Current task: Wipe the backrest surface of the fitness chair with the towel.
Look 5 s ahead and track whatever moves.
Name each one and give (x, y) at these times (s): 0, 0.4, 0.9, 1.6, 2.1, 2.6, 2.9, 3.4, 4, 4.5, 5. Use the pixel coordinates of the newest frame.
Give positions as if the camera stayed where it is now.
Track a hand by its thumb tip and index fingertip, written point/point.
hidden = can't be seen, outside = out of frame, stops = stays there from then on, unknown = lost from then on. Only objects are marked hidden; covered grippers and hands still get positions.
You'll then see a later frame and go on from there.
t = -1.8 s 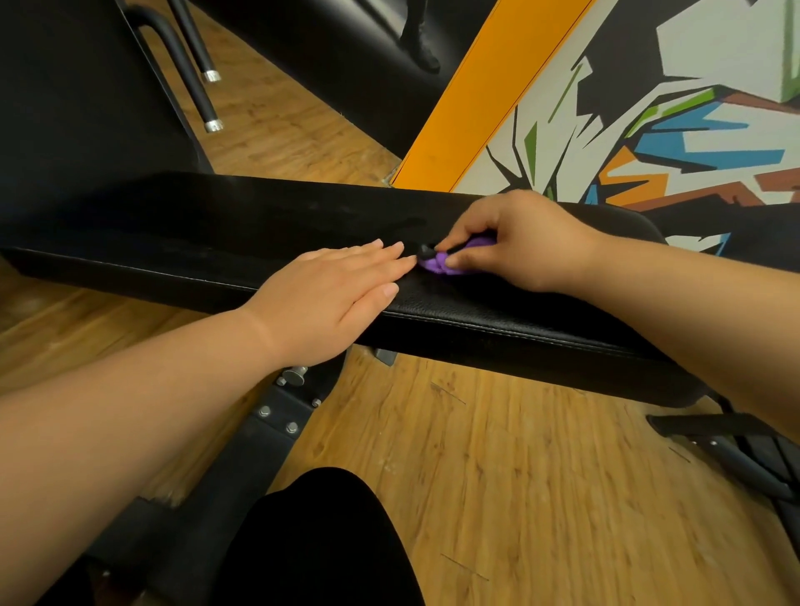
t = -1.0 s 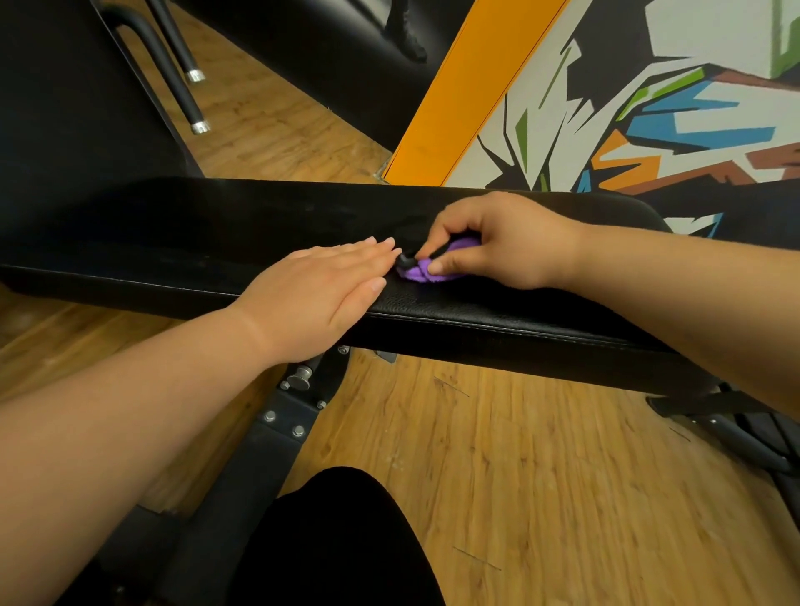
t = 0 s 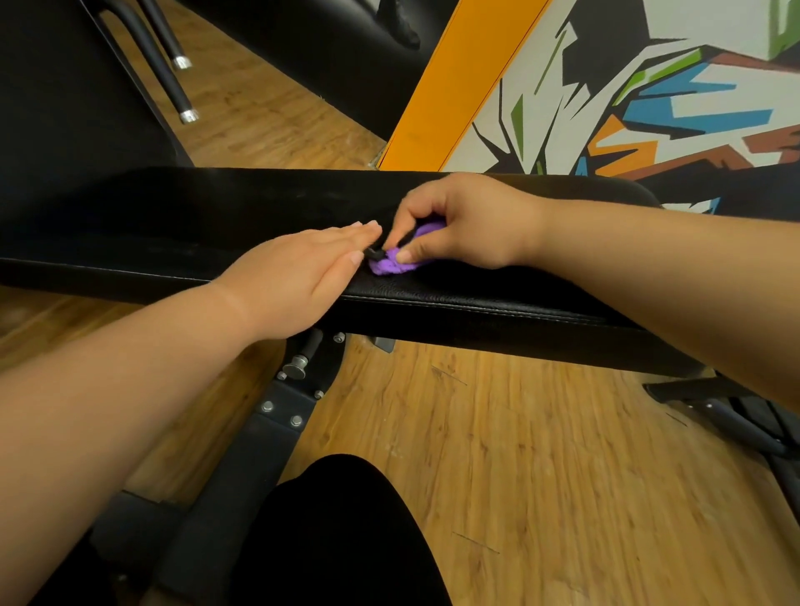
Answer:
small purple and black towel: (401, 254) (388, 255) (358, 254) (345, 272) (321, 278) (309, 270) (276, 242) (263, 248) (241, 258) (216, 248) (215, 229)
left hand: (357, 248)/(380, 219) (330, 248)/(356, 219) (323, 240)/(349, 215) (274, 246)/(299, 217) (257, 243)/(281, 215) (249, 236)/(279, 213) (246, 238)/(275, 210) (234, 239)/(266, 213) (208, 237)/(241, 212) (197, 237)/(230, 212) (184, 238)/(217, 214)
right hand: (397, 260)/(386, 252) (378, 261)/(370, 253) (352, 263)/(341, 253) (344, 284)/(333, 278) (320, 289)/(309, 283) (310, 283)/(298, 276) (276, 255)/(266, 247) (267, 261)/(253, 255) (237, 266)/(228, 260) (210, 257)/(203, 251) (206, 237)/(205, 232)

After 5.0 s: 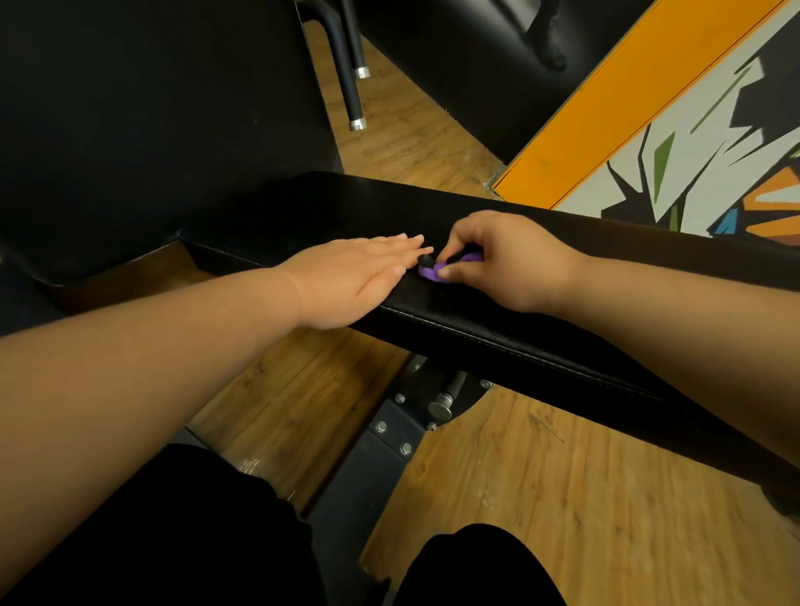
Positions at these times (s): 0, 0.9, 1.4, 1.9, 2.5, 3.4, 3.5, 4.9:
small purple and black towel: (442, 265) (419, 276) (393, 288) (377, 274) (334, 244) (371, 240) (372, 238) (286, 224)
left hand: (398, 265)/(425, 243) (381, 258)/(410, 238) (350, 253)/(375, 229) (333, 248)/(354, 223) (297, 235)/(315, 221) (369, 246)/(346, 218) (369, 241)/(349, 213) (294, 214)/(275, 216)
right hand: (430, 271)/(431, 267) (406, 283)/(404, 278) (380, 297)/(373, 288) (369, 287)/(364, 279) (326, 254)/(321, 249) (380, 200)/(352, 210) (384, 189)/(352, 192) (301, 215)/(289, 196)

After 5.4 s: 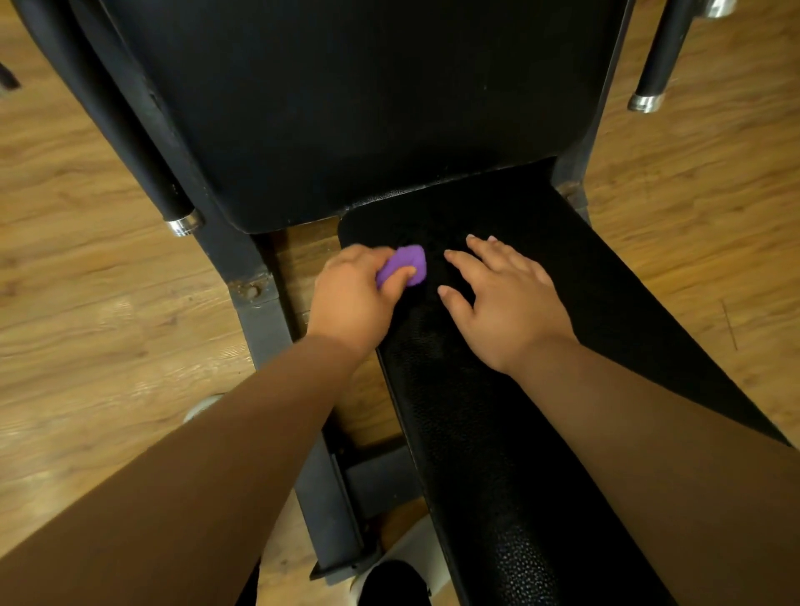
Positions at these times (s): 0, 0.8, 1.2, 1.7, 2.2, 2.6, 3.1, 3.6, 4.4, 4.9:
small purple and black towel: (401, 267) (406, 272) (404, 273) (400, 275) (389, 243) (385, 228) (396, 219) (406, 194) (349, 233) (318, 228)
left hand: (407, 259)/(399, 248) (411, 263)/(406, 255) (411, 270)/(406, 257) (407, 268)/(400, 263) (394, 239)/(387, 229) (392, 226)/(384, 219) (402, 215)/(395, 206) (408, 188)/(400, 185) (350, 228)/(352, 234) (315, 222)/(316, 220)
right hand: (441, 281)/(444, 241) (440, 281)/(443, 242) (440, 283)/(443, 241) (439, 285)/(439, 241) (416, 245)/(428, 206) (415, 243)/(427, 201) (416, 242)/(433, 200) (417, 242)/(434, 199) (412, 247)/(420, 203) (362, 243)/(372, 202)

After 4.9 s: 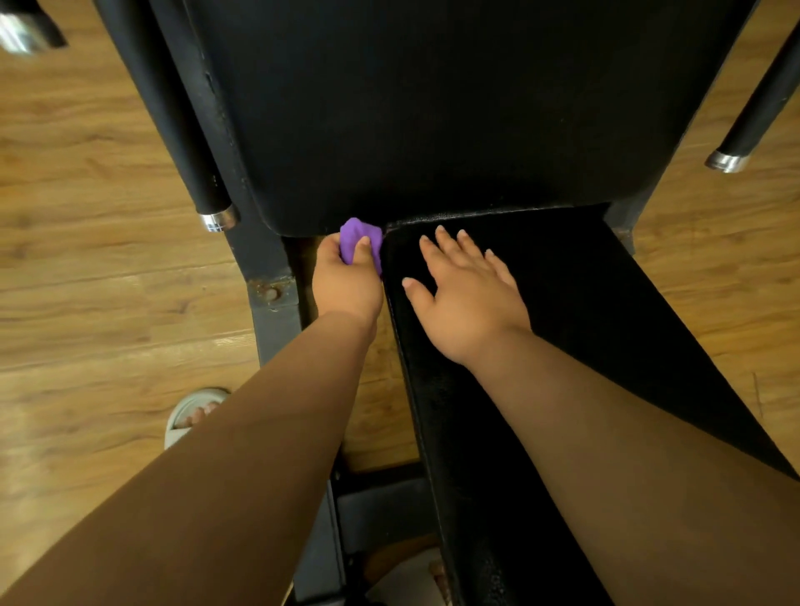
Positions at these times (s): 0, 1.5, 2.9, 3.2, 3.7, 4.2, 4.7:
small purple and black towel: (360, 244) (368, 291) (368, 250) (369, 244) (367, 254) (371, 287) (368, 279)
left hand: (358, 238)/(359, 235) (345, 265)/(333, 258) (372, 248)/(379, 241) (373, 238)/(377, 230) (372, 250)/(378, 248) (365, 272)/(386, 279) (366, 267)/(388, 279)

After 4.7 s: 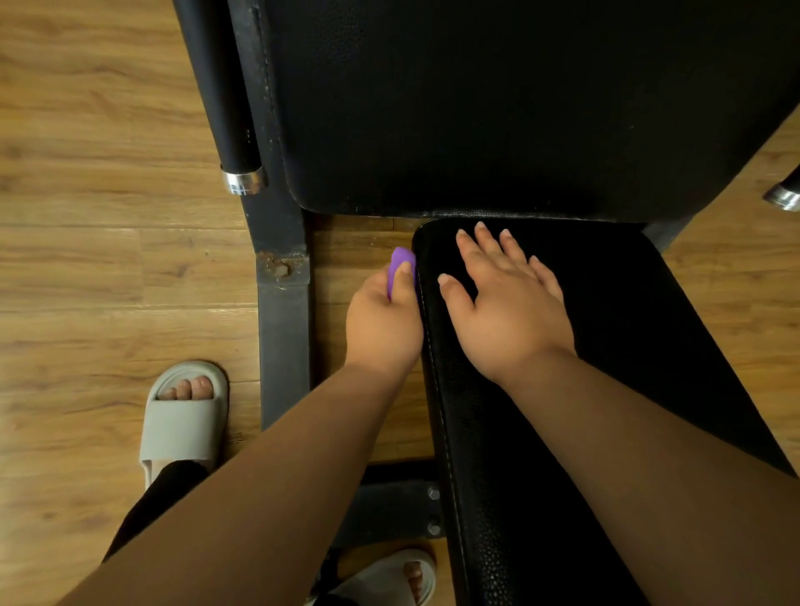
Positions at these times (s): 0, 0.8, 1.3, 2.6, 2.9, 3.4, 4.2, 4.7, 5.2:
small purple and black towel: (401, 271) (411, 293) (411, 297) (402, 312) (406, 332) (417, 318) (414, 320) (413, 327) (410, 377)
left hand: (402, 258)/(424, 274) (416, 287)/(426, 266) (414, 296)/(411, 276) (407, 305)/(422, 311) (408, 322)/(425, 317) (417, 320)/(417, 300) (420, 326)/(414, 303) (421, 335)/(421, 311) (414, 367)/(438, 366)
right hand: (447, 268)/(461, 221) (447, 270)/(460, 224) (438, 311)/(457, 253) (439, 320)/(451, 262) (440, 319)/(450, 263) (457, 348)/(459, 292) (460, 351)/(458, 292) (455, 354)/(449, 299) (452, 358)/(443, 303)

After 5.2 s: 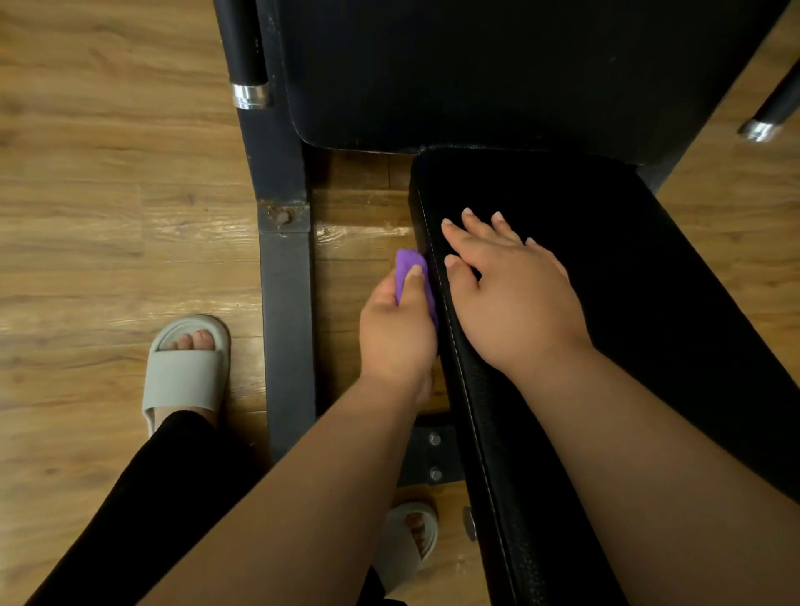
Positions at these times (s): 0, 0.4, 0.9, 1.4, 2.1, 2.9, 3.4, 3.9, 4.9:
small purple and black towel: (414, 277) (410, 274) (418, 257) (435, 281) (426, 282) (417, 300) (424, 348) (424, 339) (440, 353)
left hand: (417, 269)/(440, 263) (409, 261)/(427, 260) (420, 254)/(422, 240) (438, 283)/(430, 254) (432, 282)/(434, 264) (424, 296)/(439, 293) (428, 339)/(454, 332) (424, 325)/(448, 324) (446, 356)/(440, 323)
right hand: (453, 249)/(443, 205) (453, 249)/(440, 206) (453, 263)/(450, 211) (467, 321)/(462, 256) (470, 320)/(463, 258) (461, 319)/(449, 260) (461, 321)/(448, 263) (456, 321)/(447, 263) (496, 397)/(492, 321)

